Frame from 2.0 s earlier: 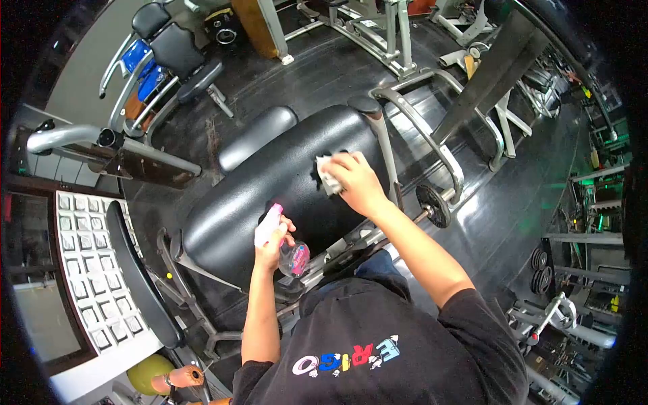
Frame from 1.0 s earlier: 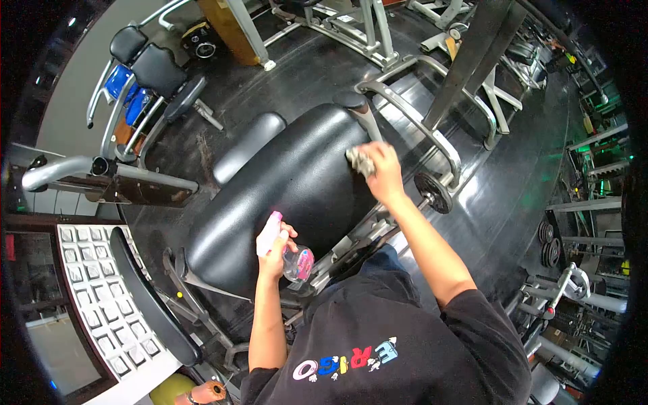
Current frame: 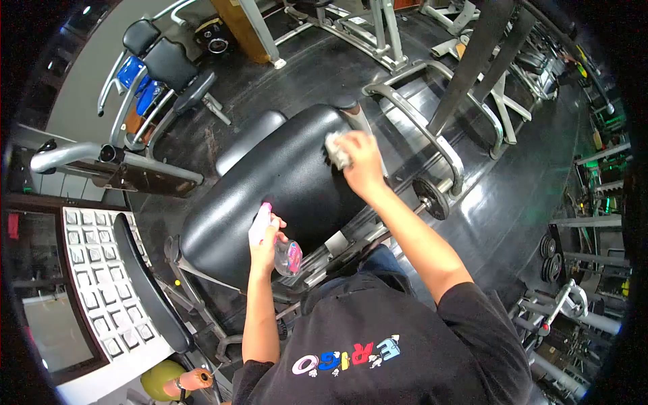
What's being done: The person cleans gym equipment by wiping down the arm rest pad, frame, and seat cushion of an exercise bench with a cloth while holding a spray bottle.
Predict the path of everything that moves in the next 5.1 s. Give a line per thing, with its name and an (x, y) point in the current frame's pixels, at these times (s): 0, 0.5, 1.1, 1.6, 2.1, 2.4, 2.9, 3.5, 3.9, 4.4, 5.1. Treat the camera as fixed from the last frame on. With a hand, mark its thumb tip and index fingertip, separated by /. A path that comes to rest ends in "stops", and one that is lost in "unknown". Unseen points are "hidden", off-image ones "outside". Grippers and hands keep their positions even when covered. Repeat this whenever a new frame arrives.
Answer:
clear spray bottle with pink and white trigger: (279, 245) (351, 254) (368, 260) (319, 261) (300, 251) (295, 251) (296, 254) (294, 255) (295, 255) (296, 253) (324, 262)
crumpled beige cleaning cloth: (338, 151) (426, 209) (402, 192) (357, 188) (350, 198) (342, 164) (334, 182) (340, 210) (341, 177) (352, 165) (407, 212)
left hand: (277, 221)/(273, 206) (361, 239)/(357, 240) (373, 244)/(371, 247) (316, 240)/(309, 232) (306, 231)/(301, 215) (300, 233)/(299, 215) (298, 235)/(301, 223) (298, 237)/(300, 221) (297, 235)/(299, 221) (299, 235)/(299, 216) (330, 249)/(328, 250)
right hand: (350, 161)/(338, 141) (431, 207)/(429, 193) (401, 195)/(398, 182) (367, 191)/(356, 179) (356, 199)/(348, 190) (349, 171)/(344, 155) (343, 193)/(338, 173) (345, 217)/(342, 202) (348, 187)/(348, 168) (359, 178)/(360, 157) (411, 217)/(407, 204)

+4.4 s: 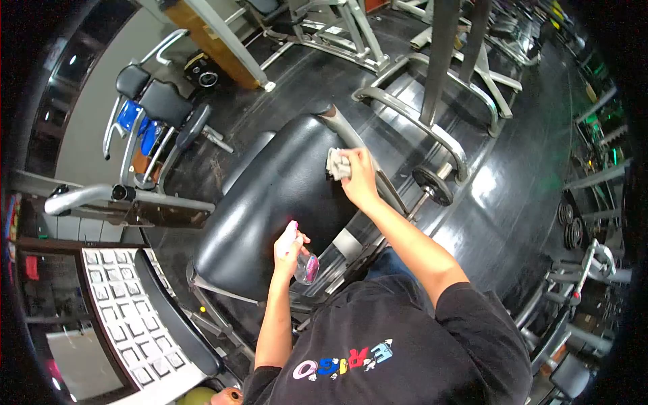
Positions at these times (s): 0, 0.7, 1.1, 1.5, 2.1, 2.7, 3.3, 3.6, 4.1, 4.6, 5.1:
clear spray bottle with pink and white trigger: (301, 256) (328, 262) (294, 259) (267, 253) (280, 272) (259, 257) stops
crumpled beige cleaning cloth: (338, 164) (407, 202) (378, 201) (381, 189) (337, 140) (279, 133) (254, 151) (260, 162) (265, 142) (268, 154) (280, 154)
left hand: (300, 238)/(299, 222) (333, 247)/(331, 249) (292, 227)/(297, 235) (267, 219)/(267, 226) (274, 248)/(270, 237) (243, 236)/(247, 226) stops
right hand: (347, 175)/(343, 154) (411, 206)/(405, 194) (383, 202)/(375, 193) (387, 191)/(374, 180) (342, 142)/(331, 130) (283, 128)/(277, 127) (260, 149)/(253, 148) (267, 157)/(255, 158) (269, 139)/(261, 139) (276, 150)/(261, 149) (288, 155)/(271, 150)

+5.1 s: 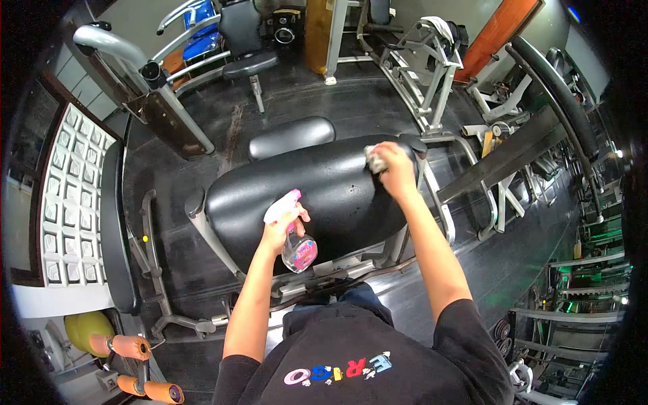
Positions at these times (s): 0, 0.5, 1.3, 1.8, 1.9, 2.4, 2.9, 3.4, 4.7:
clear spray bottle with pink and white trigger: (294, 236) (295, 237) (295, 236) (297, 237) (297, 238) (345, 279) (357, 293) (315, 275) (264, 262)
crumpled beige cleaning cloth: (376, 159) (375, 162) (341, 192) (385, 185) (410, 190) (412, 223) (408, 214) (371, 206) (379, 240)
left hand: (295, 209)/(300, 195) (296, 210)/(300, 209) (294, 211)/(299, 209) (293, 208)/(295, 210) (292, 208)/(295, 210) (349, 265)/(346, 253) (363, 280)/(360, 281) (319, 253)/(316, 254) (270, 242)/(275, 228)
right hand: (381, 165)/(373, 151) (381, 169)/(374, 156) (349, 196)/(341, 188) (395, 193)/(383, 176) (417, 198)/(409, 178) (415, 223)/(412, 209) (409, 213)/(404, 200) (381, 213)/(375, 199) (376, 243)/(385, 233)

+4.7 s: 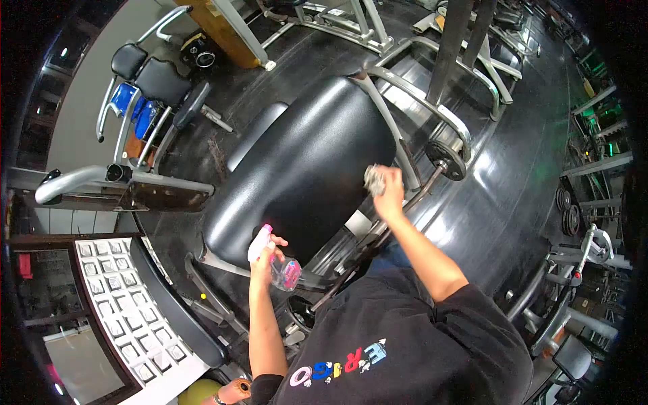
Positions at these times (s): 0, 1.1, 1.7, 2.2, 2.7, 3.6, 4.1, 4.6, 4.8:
clear spray bottle with pink and white trigger: (277, 262) (278, 261) (279, 262) (279, 263) (278, 264) (280, 263) (281, 263) (281, 260) (259, 239)
crumpled beige cleaning cloth: (376, 179) (384, 147) (378, 173) (374, 188) (378, 163) (320, 202) (337, 195) (386, 167) (376, 165)
left hand: (271, 243)/(271, 227) (270, 242)/(270, 228) (271, 241)/(270, 225) (272, 244)/(271, 226) (272, 244)/(271, 225) (274, 241)/(270, 224) (275, 239)/(270, 221) (264, 231)/(259, 215) (244, 199)/(246, 191)
right hand: (376, 184)/(377, 169) (378, 161)/(386, 142) (376, 183)/(380, 165) (371, 192)/(370, 178) (379, 169)/(380, 154) (334, 191)/(320, 181) (349, 192)/(333, 183) (384, 169)/(379, 155) (375, 166)/(366, 152)

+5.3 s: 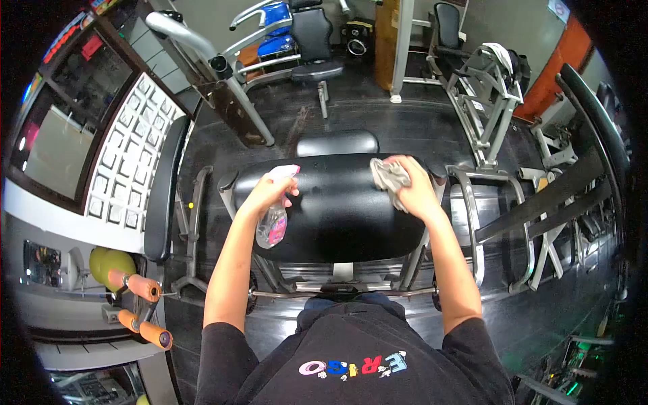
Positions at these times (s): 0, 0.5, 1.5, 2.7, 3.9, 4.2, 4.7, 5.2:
clear spray bottle with pink and white trigger: (273, 210) (269, 218) (270, 218) (269, 218) (268, 217) (267, 218) (271, 223) (304, 281)
crumpled beige cleaning cloth: (390, 179) (325, 170) (303, 164) (308, 155) (326, 154) (310, 190) (324, 209) (339, 256)
left hand: (294, 179)/(296, 178) (267, 186)/(277, 189) (272, 193)/(283, 187) (271, 192)/(282, 187) (271, 193)/(282, 187) (269, 193)/(278, 194) (269, 200)/(277, 198) (319, 270)/(326, 253)
right hand: (394, 183)/(388, 163) (334, 170)/(320, 162) (313, 165)/(301, 156) (318, 158)/(314, 150) (330, 161)/(324, 149) (323, 190)/(311, 177) (333, 219)/(319, 200) (352, 234)/(339, 239)

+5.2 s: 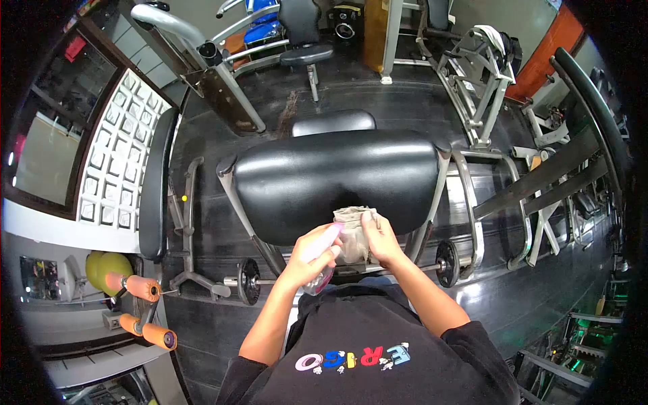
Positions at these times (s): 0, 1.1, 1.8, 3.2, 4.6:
clear spray bottle with pink and white trigger: (320, 261) (321, 298) (280, 278) (264, 285) (252, 280)
crumpled beige cleaning cloth: (352, 233) (342, 248) (345, 242) (335, 174) (332, 158)
left hand: (335, 248)/(340, 230) (334, 288)/(333, 270) (297, 273)/(298, 269) (275, 272)/(275, 272) (261, 279)/(260, 274)
right hand: (366, 209)/(351, 215) (343, 253)/(339, 240) (340, 246)/(340, 234) (345, 189)/(336, 173) (343, 173)/(331, 153)

